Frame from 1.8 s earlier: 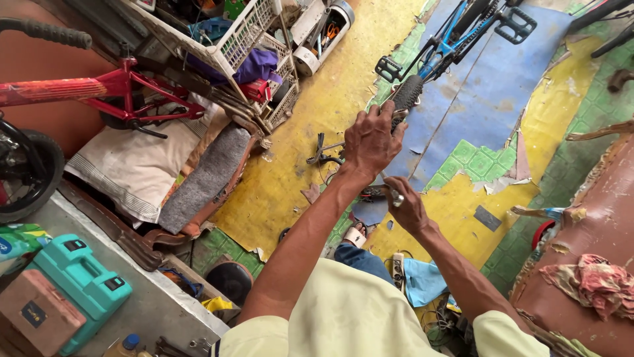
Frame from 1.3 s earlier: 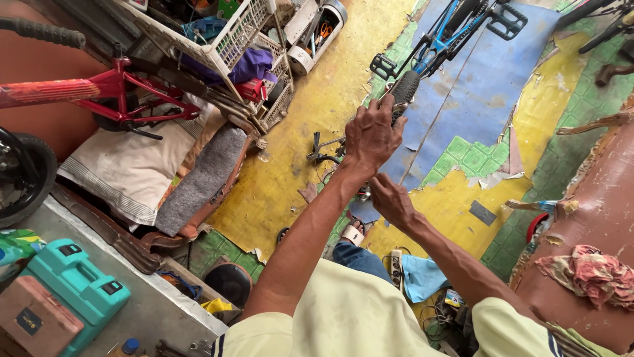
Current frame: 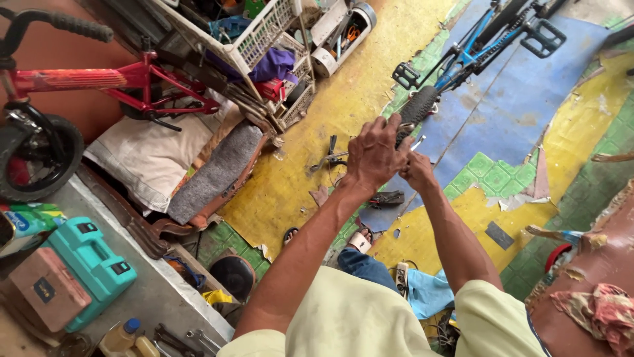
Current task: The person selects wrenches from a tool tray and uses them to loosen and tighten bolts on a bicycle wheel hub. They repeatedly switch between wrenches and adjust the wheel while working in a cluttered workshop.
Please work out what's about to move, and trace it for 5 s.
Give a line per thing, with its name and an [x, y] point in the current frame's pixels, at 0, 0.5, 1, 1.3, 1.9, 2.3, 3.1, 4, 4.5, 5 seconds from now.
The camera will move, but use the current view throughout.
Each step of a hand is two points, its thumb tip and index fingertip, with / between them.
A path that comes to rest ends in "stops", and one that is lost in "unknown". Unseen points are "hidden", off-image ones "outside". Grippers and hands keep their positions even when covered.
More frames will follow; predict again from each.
bicycle front wheel with black tire: [392, 142] [394, 142] [381, 157] [382, 156] [384, 153] [386, 150] [390, 153] stops
silver socket wrench with open end: [410, 149] [445, 157] [420, 193] [415, 196] [402, 194] [393, 192] [392, 195] [403, 196] [401, 181] [402, 175]
silver combination wrench: hidden hidden [279, 241] [288, 206] [357, 152] [358, 155] [363, 157] [366, 155] [365, 154] [362, 159]
left hand: [410, 139]/[398, 123] [412, 142]/[398, 126] [295, 238]/[288, 231] [303, 200]/[296, 201] [389, 156]/[369, 143] [404, 162]/[384, 140] [402, 165]/[387, 151] stops
right hand: [403, 140]/[399, 149] [438, 153]/[437, 154] [416, 193]/[418, 189] [410, 195]/[414, 190] [395, 193]/[400, 185] [396, 196]/[393, 181] [396, 201]/[391, 183] [393, 194]/[397, 186] [396, 181]/[399, 173] [399, 171]/[403, 171]

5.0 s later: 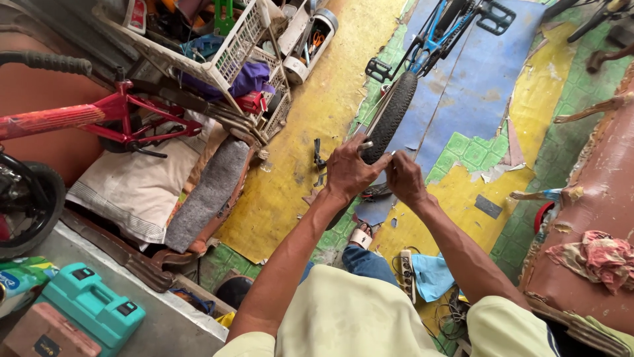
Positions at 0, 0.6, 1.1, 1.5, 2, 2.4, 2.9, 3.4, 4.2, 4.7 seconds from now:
bicycle front wheel with black tire: [374, 147] [370, 148] [369, 147] [370, 150] [376, 147] [377, 147] [374, 148] [372, 146] [359, 151] [363, 149]
silver socket wrench with open end: [390, 164] [395, 138] [397, 141] [409, 154] [387, 186] [383, 177] [406, 132] [397, 135] [423, 156] [416, 179]
silver combination wrench: [352, 154] [344, 165] [342, 163] [345, 160] [353, 150] [353, 153] [347, 166] [341, 169] [320, 153] [345, 128]
left hand: [390, 156]/[371, 144] [380, 168]/[366, 153] [380, 167]/[365, 151] [384, 164]/[367, 149] [392, 156]/[374, 146] [391, 160]/[373, 144] [384, 169]/[369, 152] [378, 172]/[364, 159] [350, 147]/[340, 153] [377, 127]/[358, 123]
right hand: [387, 160]/[390, 159] [396, 119]/[391, 133] [402, 119]/[394, 131] [412, 150]/[407, 152] [389, 188]/[384, 176] [388, 178]/[386, 164] [405, 125]/[397, 139] [397, 118]/[390, 134] [428, 142]/[418, 153] [420, 169]/[413, 178]

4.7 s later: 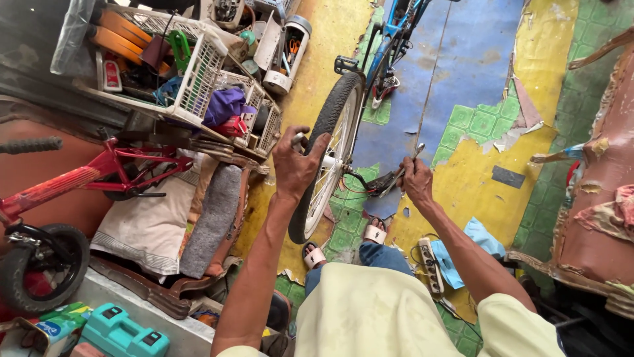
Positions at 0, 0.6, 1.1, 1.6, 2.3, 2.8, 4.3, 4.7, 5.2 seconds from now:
bicycle front wheel with black tire: [328, 156] [327, 159] [329, 156] [330, 153] [338, 153] [336, 153] [343, 151] [337, 153] [333, 154]
silver socket wrench with open end: [404, 169] [400, 175] [397, 177] [374, 159] [386, 172] [392, 172] [408, 190] [402, 192] [382, 183]
silver combination wrench: [298, 142] [253, 276] [260, 219] [295, 153] [258, 271] [265, 240] [311, 131] [278, 192] [249, 246]
left hand: [327, 135]/[312, 134] [266, 264]/[262, 262] [276, 206]/[274, 207] [340, 147]/[313, 134] [270, 258]/[263, 261] [280, 228]/[273, 231] [367, 112]/[350, 102] [318, 203]/[305, 202] [259, 234]/[254, 246]
right hand: [406, 158]/[402, 168] [398, 168]/[395, 176] [394, 168]/[393, 177] [375, 157]/[372, 156] [388, 165]/[384, 164] [391, 168]/[389, 168] [406, 189]/[403, 187] [400, 193]/[398, 189] [383, 181]/[380, 178]

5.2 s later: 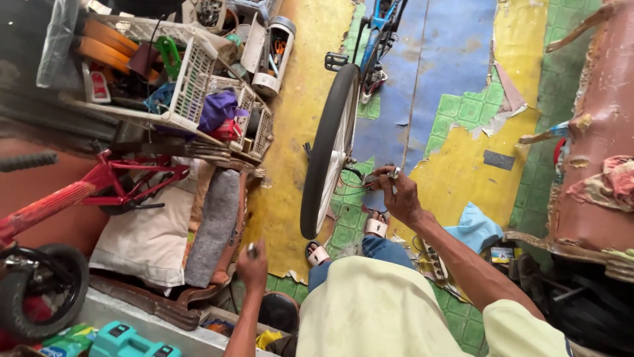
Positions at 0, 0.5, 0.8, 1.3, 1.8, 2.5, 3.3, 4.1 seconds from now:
silver socket wrench with open end: [381, 177] [373, 155] [368, 148] [357, 137] [363, 123] [367, 115] [410, 184] [413, 188]
silver combination wrench: [252, 252] [291, 157] [297, 153] [301, 164] [309, 167] [304, 171] [267, 260] [274, 209]
left hand: [261, 239]/[257, 251] [328, 137]/[307, 132] [345, 134]/[317, 125] [341, 146]/[327, 143] [341, 161]/[331, 157] [347, 157]/[320, 151] [274, 248]/[271, 252] [287, 196]/[281, 209]
right hand: [382, 175]/[379, 172] [374, 152]/[372, 150] [366, 146]/[365, 144] [352, 123]/[357, 132] [359, 91]/[354, 113] [367, 85]/[369, 103] [403, 149]/[409, 168] [407, 151]/[412, 170]

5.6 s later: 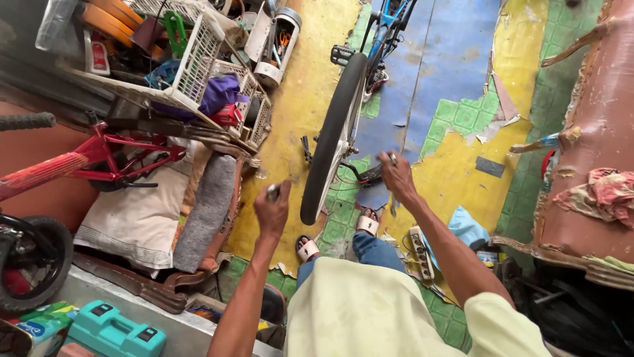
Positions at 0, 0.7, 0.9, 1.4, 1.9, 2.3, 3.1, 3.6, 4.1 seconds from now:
silver socket wrench with open end: [392, 178] [360, 154] [357, 186] [376, 186] [385, 187] [385, 184] [384, 127] [378, 119] [365, 118]
silver combination wrench: [272, 193] [275, 170] [282, 161] [294, 146] [299, 148] [297, 156] [293, 181] stops
left hand: [287, 182]/[286, 188] [291, 156]/[288, 160] [300, 146]/[295, 150] [318, 135]/[306, 135] [324, 142]/[312, 142] [322, 148]/[310, 148] [335, 168]/[312, 159] stops
right hand: [382, 154]/[381, 163] [344, 133]/[342, 119] [353, 189]/[334, 169] [365, 177]/[361, 176] [375, 173]/[371, 179] [372, 171]/[367, 176] [407, 87]/[384, 99] [400, 75]/[379, 90] [375, 77]/[362, 95]

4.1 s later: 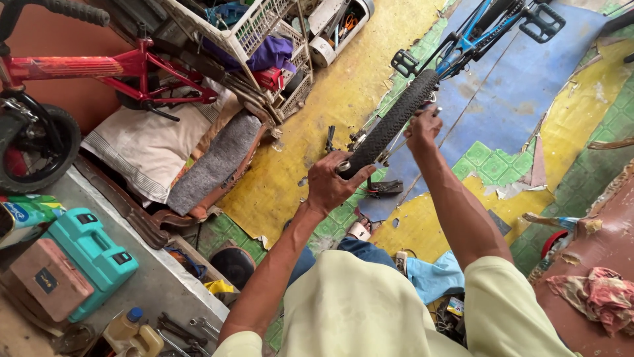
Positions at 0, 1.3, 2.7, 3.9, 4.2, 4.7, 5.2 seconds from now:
bicycle front wheel with black tire: [376, 142] [380, 140] [393, 120] stops
silver socket wrench with open end: [411, 134] [379, 189] [310, 232] [298, 241] [293, 245] stops
silver combination wrench: [328, 173] [340, 163] [258, 230] [209, 306] [213, 322] [212, 305] [212, 305]
left hand: [373, 170]/[353, 157] [385, 160]/[365, 158] [265, 201]/[265, 208] [204, 288]/[190, 296] [207, 299]/[173, 311] [227, 330]/[207, 331] [240, 327]/[232, 331]
right hand: [439, 97]/[417, 110] [372, 181]/[373, 187] [312, 232]/[302, 229] [295, 244]/[292, 242] [289, 249]/[288, 247] stops

